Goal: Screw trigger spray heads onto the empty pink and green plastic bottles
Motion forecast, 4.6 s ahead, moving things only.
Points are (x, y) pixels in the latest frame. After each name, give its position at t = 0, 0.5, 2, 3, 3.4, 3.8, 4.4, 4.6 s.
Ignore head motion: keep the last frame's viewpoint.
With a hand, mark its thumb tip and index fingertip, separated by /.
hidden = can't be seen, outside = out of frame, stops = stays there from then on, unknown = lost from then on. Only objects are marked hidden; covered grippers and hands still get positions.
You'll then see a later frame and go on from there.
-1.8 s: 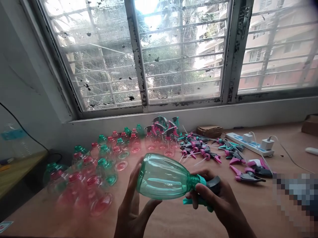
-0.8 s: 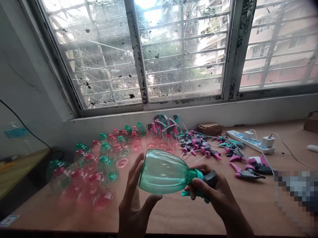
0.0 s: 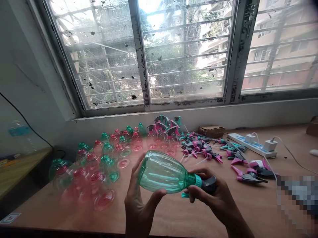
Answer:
green plastic bottle: (164, 173) (163, 178) (164, 175) (168, 169) (165, 171) (170, 170) (166, 172) (172, 169)
teal and grey spray head: (205, 185) (206, 186) (204, 185) (208, 184) (206, 184) (208, 183) (207, 185) (210, 181)
left hand: (162, 183)/(145, 158) (161, 188)/(142, 161) (165, 188)/(144, 160) (156, 181)/(150, 165) (156, 180)/(148, 166) (160, 186)/(150, 166) (156, 182)/(150, 168) (159, 183)/(153, 165)
right hand: (188, 186)/(189, 176) (188, 188)/(190, 179) (189, 185)/(188, 178) (194, 179)/(194, 176) (190, 182)/(191, 177) (193, 178)/(193, 174) (190, 183)/(191, 175) (198, 174)/(196, 171)

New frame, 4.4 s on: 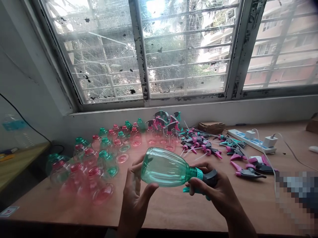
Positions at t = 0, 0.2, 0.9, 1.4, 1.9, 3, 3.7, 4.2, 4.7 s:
green plastic bottle: (165, 168) (172, 164) (167, 166) (165, 166) (167, 165) (169, 164) (166, 160) (160, 163) (161, 162)
left hand: (155, 178)/(148, 164) (158, 178)/(152, 161) (159, 181)/(148, 158) (159, 175)/(148, 157) (161, 176)/(149, 158) (164, 173)/(150, 160) (165, 172)/(147, 152) (159, 174)/(142, 158) (155, 170)/(142, 154)
right hand: (190, 178)/(191, 171) (198, 169)/(196, 166) (191, 178)/(192, 171) (190, 176)/(191, 170) (190, 177)/(192, 169) (195, 171)/(195, 168) (187, 178)/(190, 170) (185, 179)/(188, 170) (187, 174)/(188, 170)

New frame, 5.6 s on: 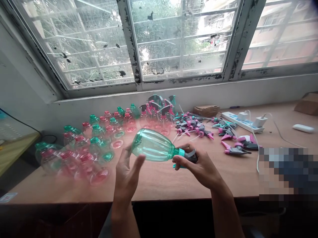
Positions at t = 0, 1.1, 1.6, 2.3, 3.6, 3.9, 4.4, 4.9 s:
green plastic bottle: (154, 145) (158, 143) (162, 146) (161, 146) (157, 148) (159, 145) (159, 146) (154, 160)
teal and grey spray head: (188, 157) (197, 155) (201, 156) (196, 159) (196, 159) (196, 157) (198, 159) (195, 162)
left hand: (144, 152)/(139, 141) (149, 152)/(142, 140) (153, 156)/(144, 144) (155, 162)/(141, 146) (150, 160)/(135, 142) (143, 164)/(135, 145) (141, 160)/(137, 143) (139, 175)/(135, 143)
right hand: (173, 159)/(175, 155) (181, 154)/(184, 147) (189, 148)/(188, 146) (184, 150)/(182, 153) (181, 156)/(183, 151) (186, 152)/(183, 153) (184, 156)/(183, 155) (179, 166)/(179, 158)

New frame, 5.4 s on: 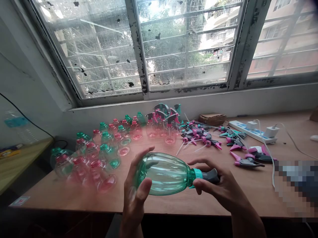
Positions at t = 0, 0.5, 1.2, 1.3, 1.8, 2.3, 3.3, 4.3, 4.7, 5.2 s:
green plastic bottle: (164, 174) (164, 178) (181, 158) (168, 151) (159, 135) (154, 135) stops
teal and grey spray head: (208, 177) (200, 171) (172, 174) (160, 157) (157, 120) stops
pink plastic bottle: (103, 177) (103, 177) (103, 177) (103, 177) (103, 177) (103, 177) (178, 165) (178, 167) stops
pink and grey spray head: (247, 162) (247, 162) (247, 162) (247, 162) (247, 162) (247, 162) hidden (243, 152) (271, 157) (252, 159)
left hand: (147, 174)/(148, 151) (140, 171)/(150, 161) (173, 167)/(173, 150) (167, 160)/(163, 150) (158, 133)/(155, 130) (146, 138)/(143, 142) (190, 162)/(179, 146) (195, 187)/(175, 147) (194, 187)/(178, 150) (190, 185)/(172, 149)
right hand: (190, 179)/(187, 168) (185, 167)/(185, 171) (210, 151)/(190, 158) (220, 148)/(196, 155) (201, 161)/(200, 167) (213, 159)/(211, 163) unknown

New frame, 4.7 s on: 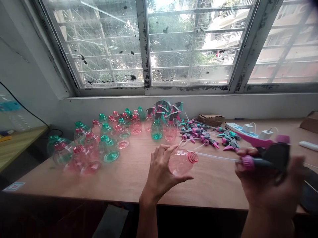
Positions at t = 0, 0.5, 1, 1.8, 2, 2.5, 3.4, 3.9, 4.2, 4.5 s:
pink plastic bottle: (180, 163) (179, 162) (175, 159) (168, 159) (168, 161) (169, 148) (163, 149) (163, 150) (164, 150) (168, 147)
pink and grey spray head: (268, 155) (251, 156) (222, 158) (225, 168) (225, 166) (230, 164) (219, 166) (215, 166) (216, 173) (222, 164)
left hand: (193, 181)/(180, 146) (189, 178)/(174, 143) (186, 172)/(169, 138) (162, 167)/(149, 142) (161, 175)/(142, 144) (162, 168)/(145, 142) (160, 163)/(139, 142) (159, 160)/(142, 140) (166, 167)/(147, 141) (163, 163)/(148, 139)
right hand: (297, 154)/(264, 147) (282, 151)/(249, 150) (197, 162)/(199, 163) (192, 167)/(194, 159) (196, 168)/(193, 161) (195, 163)/(194, 158) (183, 167)/(188, 158) (184, 165)/(188, 159) (185, 167)/(190, 157) (189, 163)/(193, 157)

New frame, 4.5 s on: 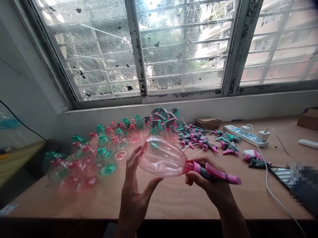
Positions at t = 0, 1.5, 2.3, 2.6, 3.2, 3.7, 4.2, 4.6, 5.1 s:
pink plastic bottle: (162, 157) (165, 158) (165, 160) (167, 157) (166, 159) (164, 163) (162, 167) (159, 181) (158, 175)
pink and grey spray head: (214, 174) (217, 171) (216, 182) (222, 179) (223, 174) (222, 176) (224, 187) (219, 178) (208, 172)
left hand: (159, 174)/(143, 151) (161, 172)/(148, 149) (164, 173)/(148, 149) (163, 170)/(150, 149) (164, 174)/(146, 149) (158, 181)/(146, 155) (136, 186)/(139, 154) (147, 197)/(135, 155) (146, 183)/(141, 150)
right hand: (186, 172)/(189, 165) (188, 170)/(190, 165) (186, 177)/(191, 167) (188, 175)/(194, 166) (190, 173)/(192, 167) (190, 173)/(192, 167) (186, 184)/(191, 173) (187, 181)/(188, 174) (182, 174)/(185, 171)

